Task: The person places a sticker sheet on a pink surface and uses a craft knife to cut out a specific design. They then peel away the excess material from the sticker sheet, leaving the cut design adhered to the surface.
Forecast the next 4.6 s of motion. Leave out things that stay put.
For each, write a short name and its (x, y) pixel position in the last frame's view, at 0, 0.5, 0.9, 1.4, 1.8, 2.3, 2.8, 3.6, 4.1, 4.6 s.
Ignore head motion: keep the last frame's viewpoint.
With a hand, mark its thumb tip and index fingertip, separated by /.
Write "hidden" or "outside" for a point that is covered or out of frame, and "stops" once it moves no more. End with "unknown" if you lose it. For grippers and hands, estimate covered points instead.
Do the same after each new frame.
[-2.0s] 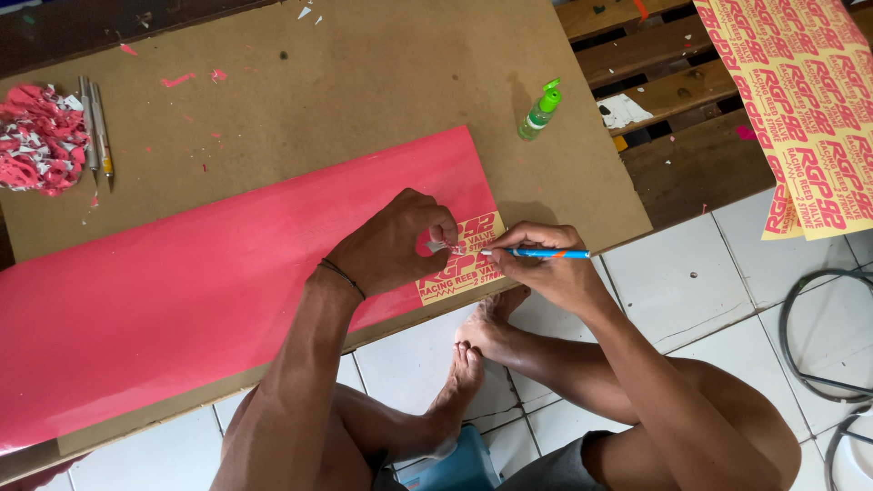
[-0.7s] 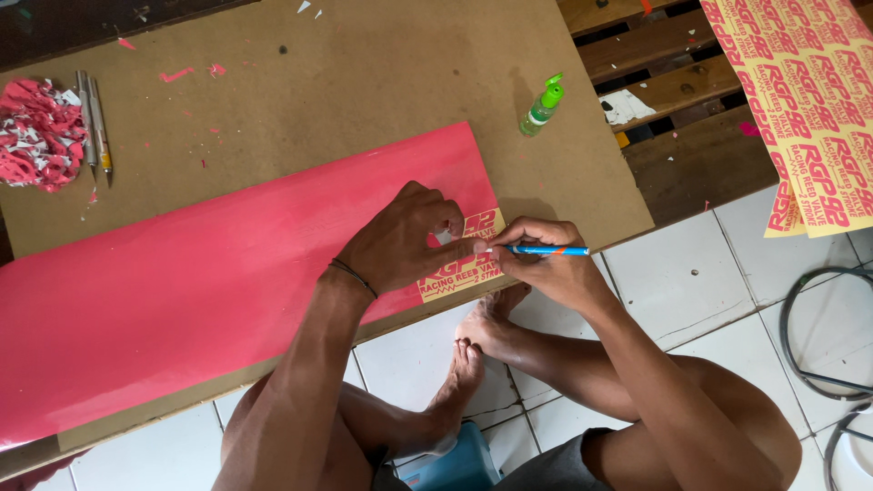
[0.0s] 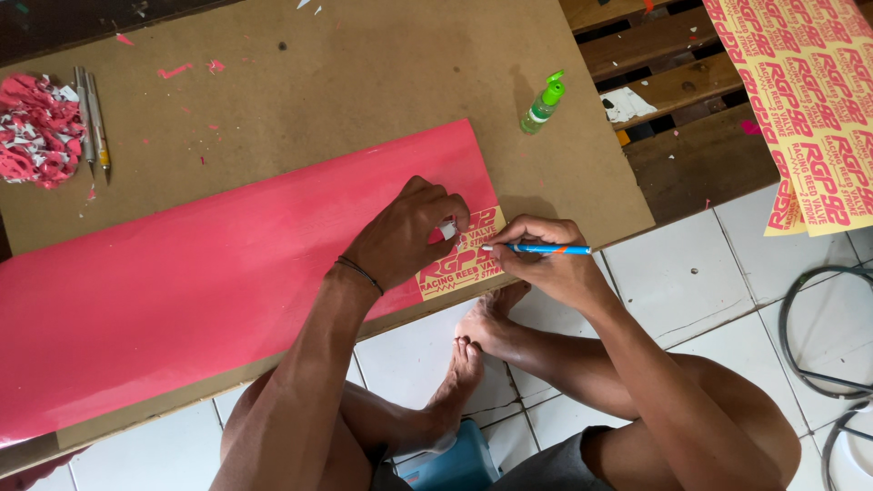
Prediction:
blue craft knife: (535, 248) (533, 250) (530, 251) (532, 250) (530, 247) (525, 248) (521, 248) (518, 250) (515, 248) (514, 243)
strip of excess pink vinyl: (447, 232) (446, 233) (447, 235) (445, 232) (442, 235) (437, 234) (435, 234) (430, 233) stops
left hand: (453, 244)/(457, 232) (451, 245)/(456, 234) (450, 248)/(456, 235) (444, 247)/(451, 235) (436, 241)/(441, 231) (431, 242)/(438, 229) (427, 242)/(437, 228) (422, 245)/(435, 229) (419, 243)/(428, 226) (420, 245)/(426, 229)
right hand: (499, 253)/(491, 246) (498, 254)/(491, 247) (492, 255)/(486, 248) (496, 254)/(489, 247) (492, 249)/(486, 242) (487, 250)/(480, 243) (482, 254)/(475, 243) (479, 259)/(471, 243) (477, 251)/(466, 238) (487, 246)/(479, 231)

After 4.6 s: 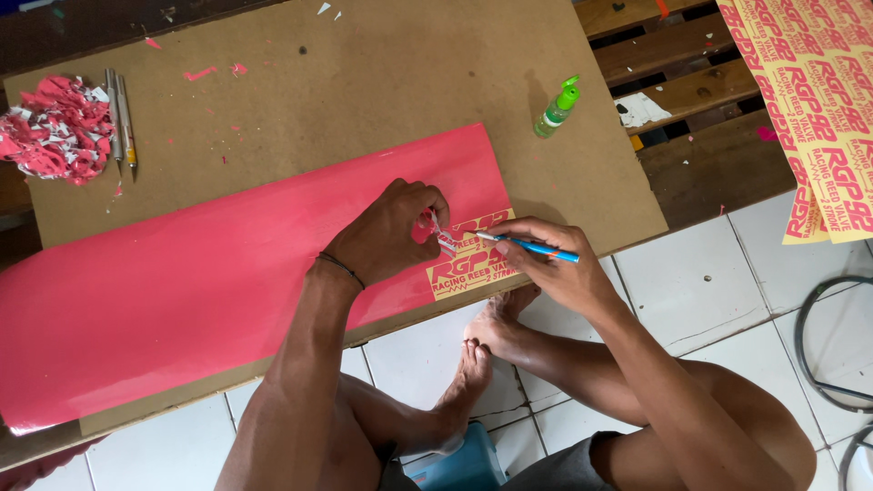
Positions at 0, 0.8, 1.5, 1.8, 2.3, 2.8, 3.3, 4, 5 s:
strip of excess pink vinyl: (439, 236) (430, 241) (421, 242) (420, 243) (418, 244) (419, 244) (417, 245) (417, 246) (402, 242)
left hand: (433, 245)/(440, 229) (438, 259)/(433, 241) (440, 264)/(428, 239) (431, 262)/(431, 240) (434, 265)/(424, 245) (433, 266)/(423, 245) (428, 268)/(419, 247) (428, 266)/(422, 246) (412, 258)/(401, 244)
right hand: (499, 247)/(492, 233) (499, 248)/(491, 233) (485, 253)/(478, 239) (484, 251)/(475, 241) (482, 254)/(475, 242) (484, 252)/(475, 241) (485, 258)/(478, 248) (485, 259)/(477, 248) (481, 257)/(470, 245)

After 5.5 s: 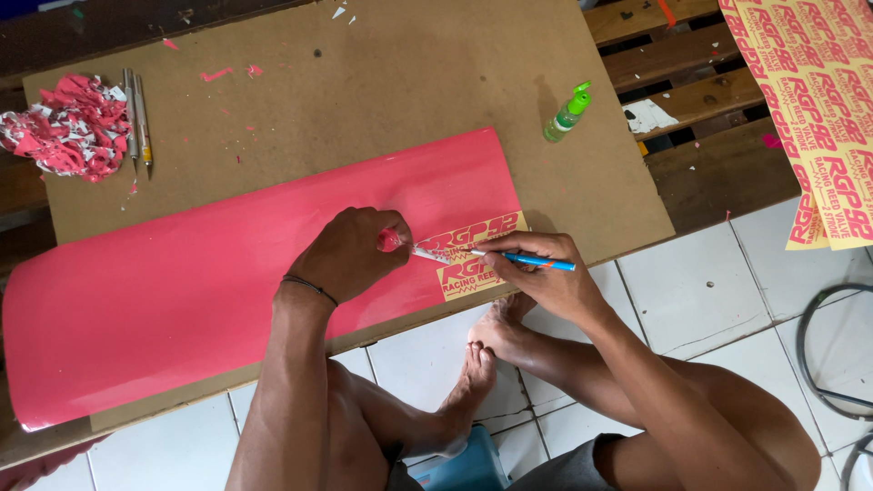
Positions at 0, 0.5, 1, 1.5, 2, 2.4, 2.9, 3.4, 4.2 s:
strip of excess pink vinyl: (406, 245) (406, 242) (413, 236) (416, 234) (419, 233) (417, 229) (414, 224) (417, 180) outside
left hand: (417, 255)/(402, 252) (405, 247)/(394, 243) (406, 235)/(403, 233) (402, 218)/(400, 223) (408, 209)/(405, 214) (406, 201)/(402, 191) (424, 199)/(412, 187) (383, 181)/(396, 168) (29, 75)/(55, 71)

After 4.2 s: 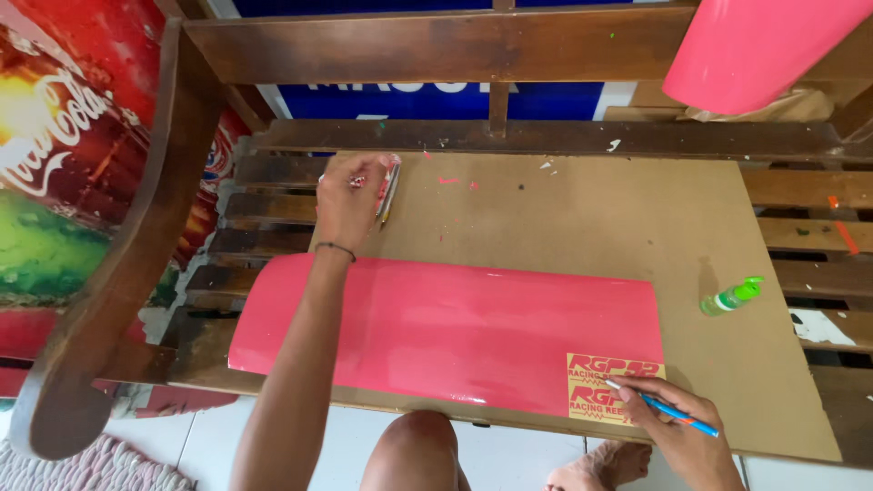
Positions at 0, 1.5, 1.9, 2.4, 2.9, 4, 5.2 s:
blue craft knife: (662, 406) (662, 404) (700, 381) (605, 324) (684, 360) (758, 343) (755, 352)
small green bottle: (730, 297) (730, 297) (730, 297) (730, 297) (730, 297) (730, 297) (745, 308)
left hand: (387, 165)/(398, 166) (370, 173)/(374, 166) (552, 362)/(554, 318) (550, 390)/(548, 334) (548, 381)/(546, 327) (573, 357)/(569, 323) (576, 363)/(571, 320)
right hand: (625, 399)/(615, 388) (627, 393)/(617, 380) (664, 344)/(649, 330) (589, 314)/(593, 288) (654, 347)/(645, 341) (767, 322)/(756, 291) (742, 323)/(765, 305)

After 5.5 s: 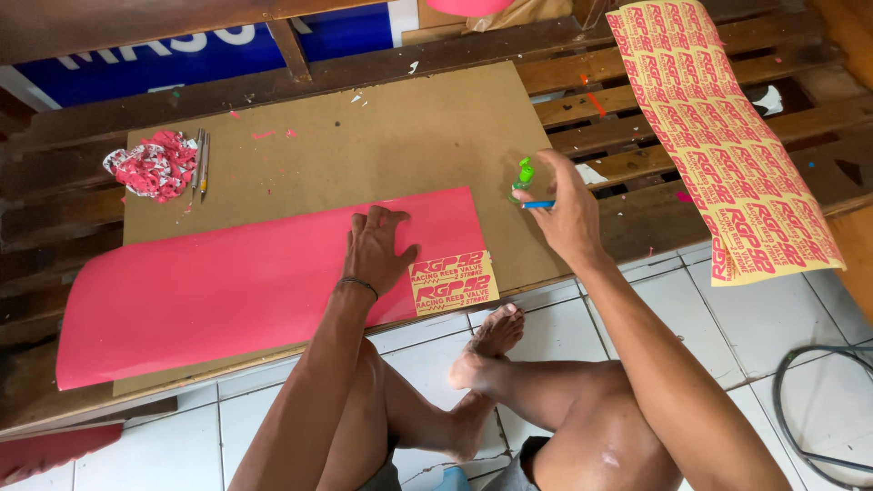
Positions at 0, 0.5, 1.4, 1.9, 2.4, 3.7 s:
blue craft knife: (540, 205) (477, 255) (457, 244) (486, 265) (447, 271) (474, 277)
right hand: (520, 188)/(543, 153) (488, 253)/(461, 228) (463, 251)/(436, 226) (494, 266)/(465, 243) (462, 262)/(431, 245) (490, 269)/(465, 246)

